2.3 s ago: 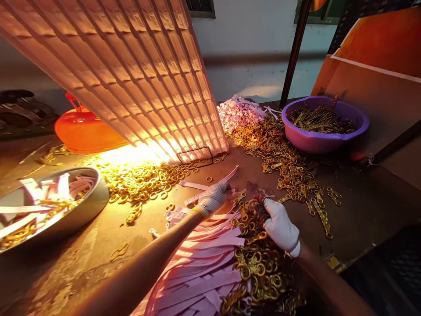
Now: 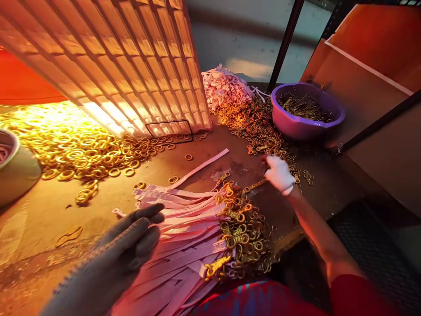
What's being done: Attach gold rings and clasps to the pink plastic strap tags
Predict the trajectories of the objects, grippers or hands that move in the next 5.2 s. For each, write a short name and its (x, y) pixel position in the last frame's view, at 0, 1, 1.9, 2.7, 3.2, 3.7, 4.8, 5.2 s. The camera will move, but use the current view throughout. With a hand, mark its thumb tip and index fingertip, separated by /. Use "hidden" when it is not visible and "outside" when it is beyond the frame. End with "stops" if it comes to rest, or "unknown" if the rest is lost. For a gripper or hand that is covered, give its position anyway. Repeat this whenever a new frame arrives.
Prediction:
handful of gold rings and clasps: hidden (306, 155) (248, 194) (218, 222) (216, 222) (214, 224) (206, 233) (208, 218)
left hand: (155, 223)/(159, 209) (183, 237)/(181, 211) (195, 231)/(196, 212) (200, 238)/(209, 226) (205, 239)/(203, 215) (200, 235)/(202, 217) (196, 247)/(198, 219) (196, 262)/(211, 236)
right hand: (262, 168)/(262, 164) (297, 160)/(298, 149) (245, 195)/(240, 188) (215, 230)/(213, 207) (214, 226)/(213, 205) (209, 235)/(206, 212) (193, 244)/(199, 235) (197, 224)/(201, 220)

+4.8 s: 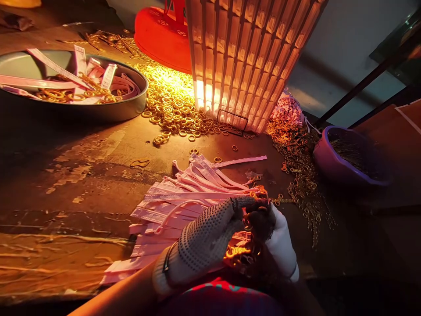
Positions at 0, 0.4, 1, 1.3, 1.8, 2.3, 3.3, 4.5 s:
handful of gold rings and clasps: (258, 215) (259, 204) (255, 205) (251, 210) (250, 215) (249, 213) (247, 209) hidden
left hand: (245, 222)/(258, 201) (245, 233)/(266, 219) (238, 202)/(239, 200) (237, 207)/(238, 208) (241, 210)/(239, 209) (229, 199)/(232, 198) (238, 205)/(237, 203) (245, 234)/(255, 221)
right hand: (248, 218)/(249, 214) (253, 204)/(250, 203) (247, 207)/(251, 196) (240, 217)/(246, 204) (241, 223)/(239, 209) unknown

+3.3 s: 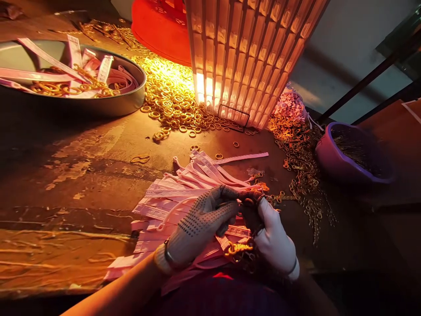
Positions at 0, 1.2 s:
left hand: (241, 202)/(240, 201) (248, 232)/(257, 219)
right hand: (247, 215)/(245, 196) (238, 228)/(237, 224)

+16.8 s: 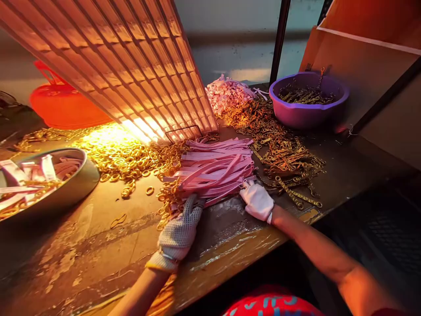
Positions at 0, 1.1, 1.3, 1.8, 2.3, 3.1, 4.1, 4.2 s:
pink strap with gold clasp: hidden (199, 215) (191, 229) (199, 235) (199, 236) (192, 237) stops
gold chain clasp: hidden (252, 217) (248, 217) (256, 221) (258, 220) (274, 222) hidden hidden
left hand: (187, 216)/(203, 201) (239, 207)/(244, 204) (234, 214)/(232, 230) (245, 228)/(244, 239) (246, 229)/(246, 238) unknown
right hand: (248, 201)/(244, 198) (257, 224)/(245, 213) (257, 228)/(250, 228) (263, 228)/(256, 227) (264, 234)/(257, 231) (290, 190)/(285, 188) (228, 243)/(219, 233) (229, 239)/(225, 225)

